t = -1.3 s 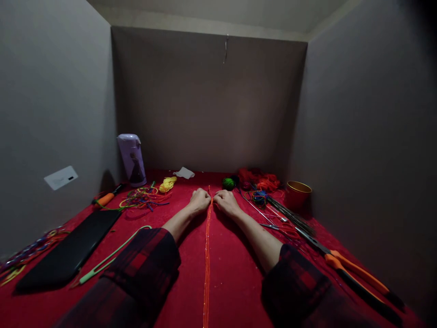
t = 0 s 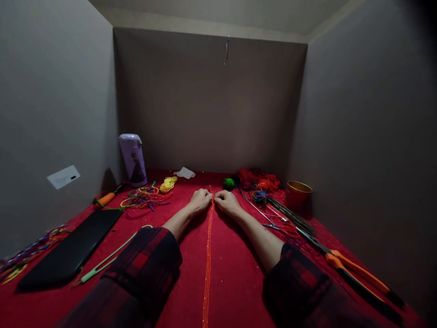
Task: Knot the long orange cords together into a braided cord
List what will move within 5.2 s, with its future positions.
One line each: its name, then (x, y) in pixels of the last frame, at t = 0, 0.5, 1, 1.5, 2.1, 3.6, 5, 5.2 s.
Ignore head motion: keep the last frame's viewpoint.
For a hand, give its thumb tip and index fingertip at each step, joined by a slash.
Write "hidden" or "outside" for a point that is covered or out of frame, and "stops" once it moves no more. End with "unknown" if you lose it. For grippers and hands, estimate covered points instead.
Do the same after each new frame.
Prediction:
right hand: (217, 198)/(215, 203) (217, 199)/(215, 204) (216, 199)/(215, 204) (216, 199)/(215, 204) (217, 199)/(215, 204) (217, 199)/(215, 205) (217, 198)/(218, 194) (218, 200)/(217, 195)

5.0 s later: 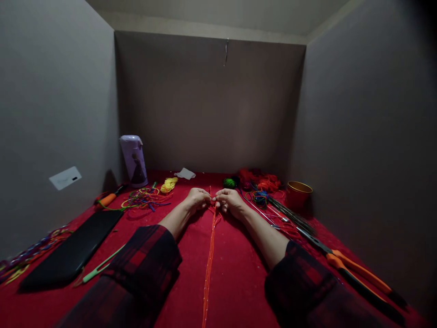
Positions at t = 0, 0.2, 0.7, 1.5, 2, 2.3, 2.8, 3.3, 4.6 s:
left hand: (211, 199)/(211, 198) (210, 199)/(210, 198) (210, 198)/(209, 198) (212, 200)/(211, 200) (213, 200)/(213, 203) (213, 204)/(214, 209) (214, 202)/(214, 200) (209, 200)/(210, 200) (214, 197)/(210, 199)

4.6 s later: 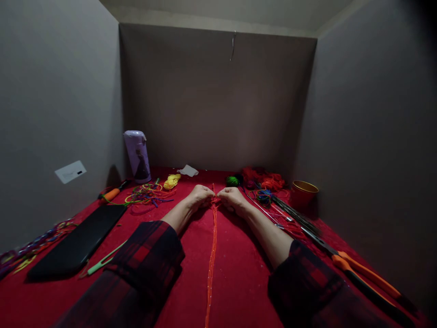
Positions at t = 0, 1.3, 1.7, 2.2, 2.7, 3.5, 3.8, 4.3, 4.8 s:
left hand: (217, 194)/(213, 196) (217, 194)/(215, 195) (218, 197)/(214, 197) (217, 197)/(213, 198) (213, 197)/(213, 198) (210, 187)/(207, 187) (213, 196)/(216, 195) (217, 195)/(218, 197) (218, 194)/(215, 198)
right hand: (218, 195)/(222, 197) (221, 184)/(222, 191) (214, 192)/(215, 198) (215, 194)/(219, 199) (216, 195)/(219, 199) (216, 196)/(220, 198) (215, 195)/(218, 198) (216, 196)/(219, 198) (219, 195)/(221, 197)

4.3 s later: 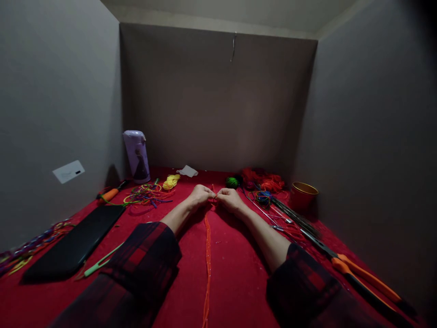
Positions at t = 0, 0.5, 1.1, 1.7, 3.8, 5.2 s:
long orange cords: (208, 239) (208, 239) (209, 238) (208, 238) (228, 246) (208, 223)
left hand: (216, 196)/(217, 198) (217, 195)/(214, 199) (214, 197)/(213, 198) (214, 197)/(213, 199) (213, 167)/(219, 180) (159, 163)/(165, 168)

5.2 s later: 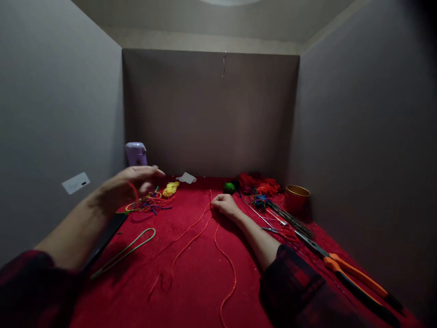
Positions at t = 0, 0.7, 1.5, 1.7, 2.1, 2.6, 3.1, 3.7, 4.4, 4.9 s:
long orange cords: (205, 228) (209, 223) (208, 224) (208, 224) (208, 222) (209, 221) (209, 220) (209, 221) (218, 224) (188, 227)
left hand: (158, 174)/(163, 178) (213, 203)/(211, 204) (211, 203)/(206, 203) (212, 204)/(207, 204) (213, 203)/(210, 204) (212, 203)/(210, 204) (216, 203)/(213, 205) (212, 205)/(211, 206) (211, 213)/(213, 216) (186, 202)/(180, 201)

